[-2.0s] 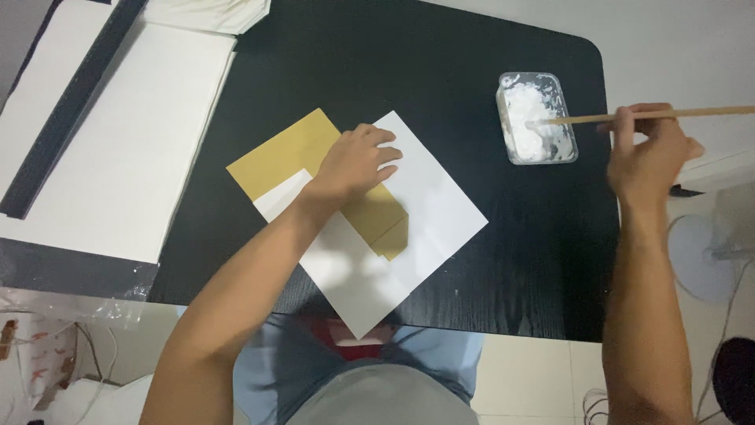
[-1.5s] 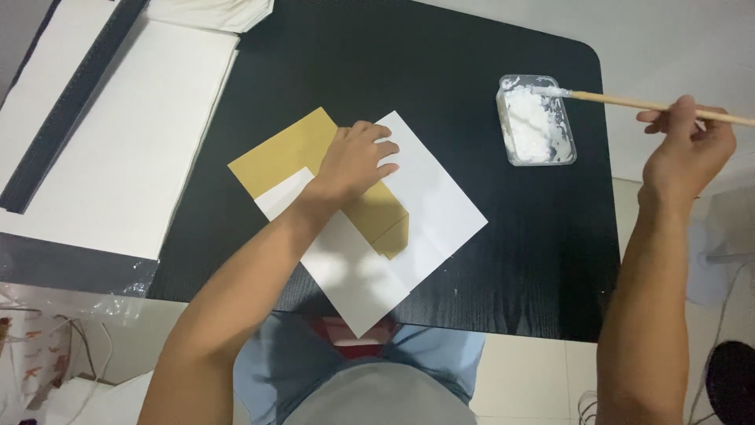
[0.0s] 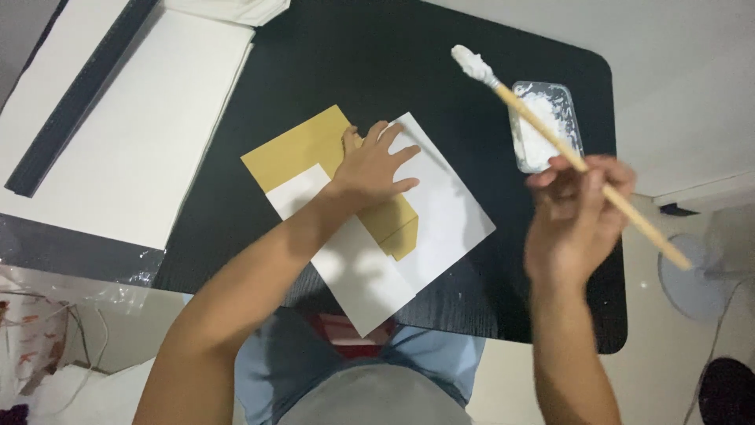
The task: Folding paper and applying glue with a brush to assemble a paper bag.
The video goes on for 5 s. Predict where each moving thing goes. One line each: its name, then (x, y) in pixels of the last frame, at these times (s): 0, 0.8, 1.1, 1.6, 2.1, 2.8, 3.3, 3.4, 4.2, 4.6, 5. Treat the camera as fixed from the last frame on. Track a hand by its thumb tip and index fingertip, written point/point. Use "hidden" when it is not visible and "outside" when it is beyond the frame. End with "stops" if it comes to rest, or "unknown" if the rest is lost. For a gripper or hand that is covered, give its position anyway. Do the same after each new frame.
wooden-handled glue brush: (569, 155) (498, 169) (532, 154) (512, 148) (502, 147) (504, 155) (502, 152) (503, 156) (513, 155) (497, 153) (503, 161)
left hand: (416, 182)/(415, 153) (422, 177)/(416, 150) (422, 179)/(416, 152) (420, 178)/(415, 153) (418, 178)/(415, 150) (417, 179)/(408, 146) (416, 181)/(407, 147) (416, 180)/(406, 146) (414, 178)/(401, 143) stops
right hand: (591, 174)/(589, 164) (516, 177)/(509, 173) (551, 159)/(542, 154) (506, 141)/(503, 140) (490, 143)/(487, 139) (494, 152)/(489, 147) (491, 149)/(486, 143) (492, 152)/(488, 147) (496, 149)/(492, 143) (484, 147)/(479, 140) (487, 154)/(483, 149)

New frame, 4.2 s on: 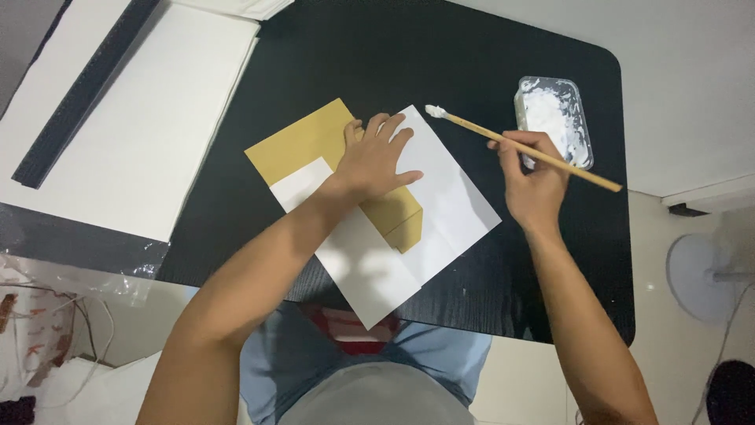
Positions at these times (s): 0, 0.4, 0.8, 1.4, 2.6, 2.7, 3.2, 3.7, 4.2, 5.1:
wooden-handled glue brush: (523, 148) (506, 145) (512, 154) (527, 170) (556, 218) (556, 219) (563, 237) (574, 260) (601, 282) (604, 214)
right hand: (505, 141)/(502, 135) (493, 139)/(488, 131) (497, 146)/(492, 141) (508, 162)/(504, 158) (540, 211)/(539, 204) (543, 215)/(541, 207) (550, 229)/(548, 223) (562, 255)/(563, 247) (586, 278)/(588, 269) (571, 206)/(577, 199)

